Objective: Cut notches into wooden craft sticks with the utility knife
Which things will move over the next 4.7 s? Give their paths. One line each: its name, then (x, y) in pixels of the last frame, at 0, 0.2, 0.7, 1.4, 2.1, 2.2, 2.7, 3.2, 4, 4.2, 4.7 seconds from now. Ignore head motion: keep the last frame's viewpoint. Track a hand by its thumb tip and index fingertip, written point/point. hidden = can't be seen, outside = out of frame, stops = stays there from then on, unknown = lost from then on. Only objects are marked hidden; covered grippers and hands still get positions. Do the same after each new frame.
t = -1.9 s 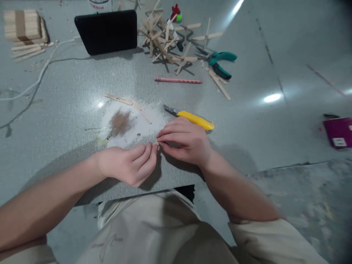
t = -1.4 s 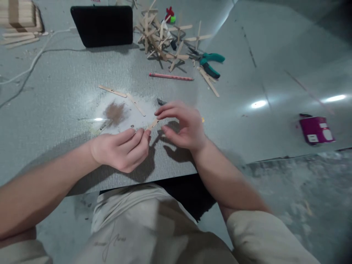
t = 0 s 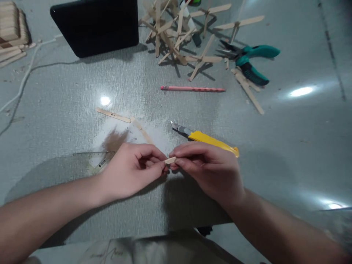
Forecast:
yellow utility knife: (206, 139) (206, 139) (206, 139) (199, 139) (186, 174) (184, 167) (182, 167) (180, 165) (190, 173) (213, 172) (227, 149)
notched wooden craft stick: (168, 161) (172, 160) (164, 194) (158, 156) (143, 169) (142, 170) (143, 172) (142, 173) (142, 181) (146, 187) (161, 167)
left hand: (168, 166)/(170, 169) (166, 169)/(171, 167) (157, 177)/(165, 185) (153, 158)/(150, 169) (151, 177)/(147, 189) (152, 177)/(147, 190) (152, 187)/(150, 200) (151, 183)/(147, 204) (143, 193)/(133, 207) (147, 196)/(133, 207) (150, 166)/(153, 173)
right hand: (172, 161)/(173, 159) (181, 166)/(182, 141) (180, 178)/(172, 186) (193, 145)/(197, 131) (183, 179)/(169, 166) (182, 174)/(170, 163) (182, 168)/(169, 157) (177, 166)/(164, 157) (181, 174)/(172, 160) (183, 184)/(172, 150) (165, 155)/(168, 152)

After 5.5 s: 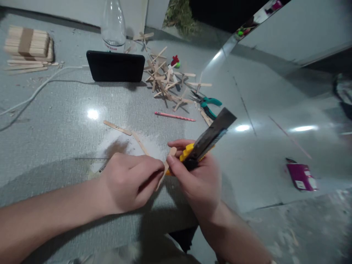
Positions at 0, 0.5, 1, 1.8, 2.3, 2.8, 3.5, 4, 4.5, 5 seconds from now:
yellow utility knife: (199, 147) (197, 150) (207, 146) (198, 154) (208, 150) (201, 158) (191, 171) (181, 170) (182, 174) (183, 179)
notched wooden craft stick: (166, 168) (167, 160) (171, 168) (167, 163) (170, 171) (173, 173) (167, 161) (169, 164) (171, 168) (173, 174)
left hand: (159, 174)/(163, 176) (160, 168)/(160, 170) (150, 155)/(155, 156) (160, 169)/(159, 171) (149, 160)/(155, 162) (168, 172)/(169, 179) (160, 165)/(165, 169) (162, 165)/(163, 169) (165, 168)/(168, 175) (163, 172)/(169, 178)
right hand: (167, 157)/(168, 149) (165, 158)/(167, 152) (173, 154)/(173, 147) (165, 162)/(165, 157) (172, 158)/(171, 150) unknown

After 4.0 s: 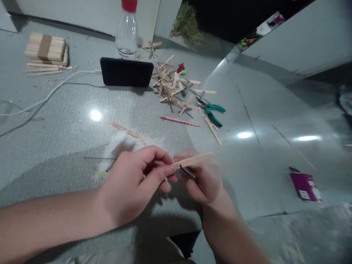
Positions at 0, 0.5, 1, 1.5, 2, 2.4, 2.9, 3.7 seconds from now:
yellow utility knife: (188, 172) (189, 176) (190, 180) (187, 180) (183, 174) (183, 173) (183, 174) (195, 176)
notched wooden craft stick: (178, 165) (180, 169) (181, 175) (179, 174) (174, 168) (175, 166) (176, 166) (178, 170)
left hand: (172, 166)/(173, 169) (175, 169)/(177, 176) (172, 173)/(178, 178) (172, 175)/(176, 181) (167, 171)/(170, 178) (176, 169)/(169, 173) (183, 167)/(168, 174) (171, 171)/(176, 175)
right hand: (185, 172)/(174, 170) (188, 183)/(173, 175) (185, 184)/(172, 170) (182, 184)/(168, 167) (177, 179)/(169, 167) (179, 177)/(168, 165) (176, 173)/(174, 171) (194, 183)/(177, 170)

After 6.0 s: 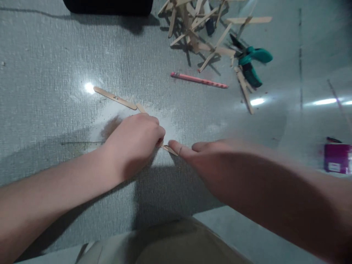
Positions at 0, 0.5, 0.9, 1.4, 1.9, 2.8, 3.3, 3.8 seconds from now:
yellow utility knife: hidden (243, 169) (238, 194) (220, 201) (231, 196) (220, 150) (214, 144) (241, 150)
notched wooden craft stick: (167, 148) (167, 149) (164, 146) (164, 146) (165, 144) (174, 136) (172, 133) (190, 146)
left hand: (152, 139)/(154, 148) (148, 139)/(151, 147) (148, 140)/(151, 147) (146, 139)/(151, 146) (147, 139)/(150, 144) (179, 145)/(178, 121) (183, 138)/(167, 124) (181, 152)/(183, 159)

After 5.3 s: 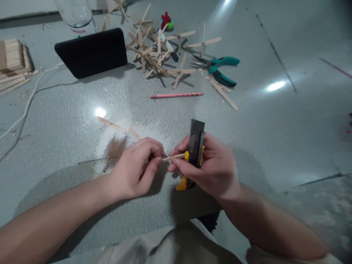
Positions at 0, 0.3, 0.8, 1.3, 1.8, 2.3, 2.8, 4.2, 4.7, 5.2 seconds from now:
yellow utility knife: (194, 155) (190, 156) (193, 152) (199, 156) (209, 182) (196, 167) (203, 126) (191, 118) stops
notched wooden craft stick: (167, 158) (162, 162) (165, 157) (168, 160) (164, 163) (167, 160) (173, 192) (149, 135) (126, 124) (129, 125)
notched wooden craft stick: (135, 133) (135, 133) (135, 133) (135, 133) (135, 133) (135, 133) (135, 133) (135, 133) (142, 132) (149, 130)
left hand: (158, 159)/(160, 164) (151, 141)/(150, 149) (152, 149)/(160, 146) (161, 161)/(162, 161) (162, 168)/(158, 169) (160, 163)/(161, 163) (166, 183)/(161, 186) (136, 140)/(142, 134) (130, 131)/(126, 125) (134, 134)/(132, 132)
right hand: (170, 159)/(178, 152) (171, 160)/(181, 152) (173, 156)/(184, 149) (172, 163)/(177, 158) (187, 172)/(183, 176) (178, 161)/(173, 167) (192, 127)/(198, 121) (162, 129)/(157, 132) (143, 148)/(144, 144) (161, 132)/(159, 135)

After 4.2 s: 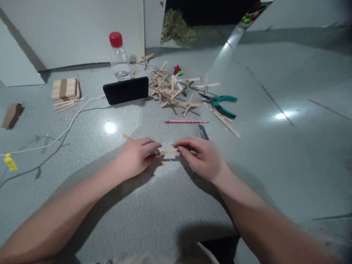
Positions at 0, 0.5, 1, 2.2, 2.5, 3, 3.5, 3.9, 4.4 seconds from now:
notched wooden craft stick: (167, 151) (149, 140) (153, 141) (159, 141) (159, 141) (162, 142) (160, 141) (166, 146) (168, 149)
notched wooden craft stick: (162, 161) (164, 154) (166, 147) (170, 148) (169, 148) (171, 145) (176, 143) (181, 138) (177, 140)
left hand: (156, 154)/(160, 150) (153, 146)/(149, 141) (157, 148)/(154, 147) (157, 151)/(159, 149) (157, 151)/(159, 149) (160, 154)/(161, 143) (158, 153)/(157, 140) (163, 159)/(160, 152) (165, 161)/(164, 155)
right hand: (179, 147)/(173, 149) (160, 162)/(161, 159) (176, 149)/(174, 152) (189, 157)/(173, 155) (187, 159)/(171, 155) (184, 160)/(170, 155) (186, 149)/(179, 146) (186, 143)/(183, 141) (183, 150)/(177, 148)

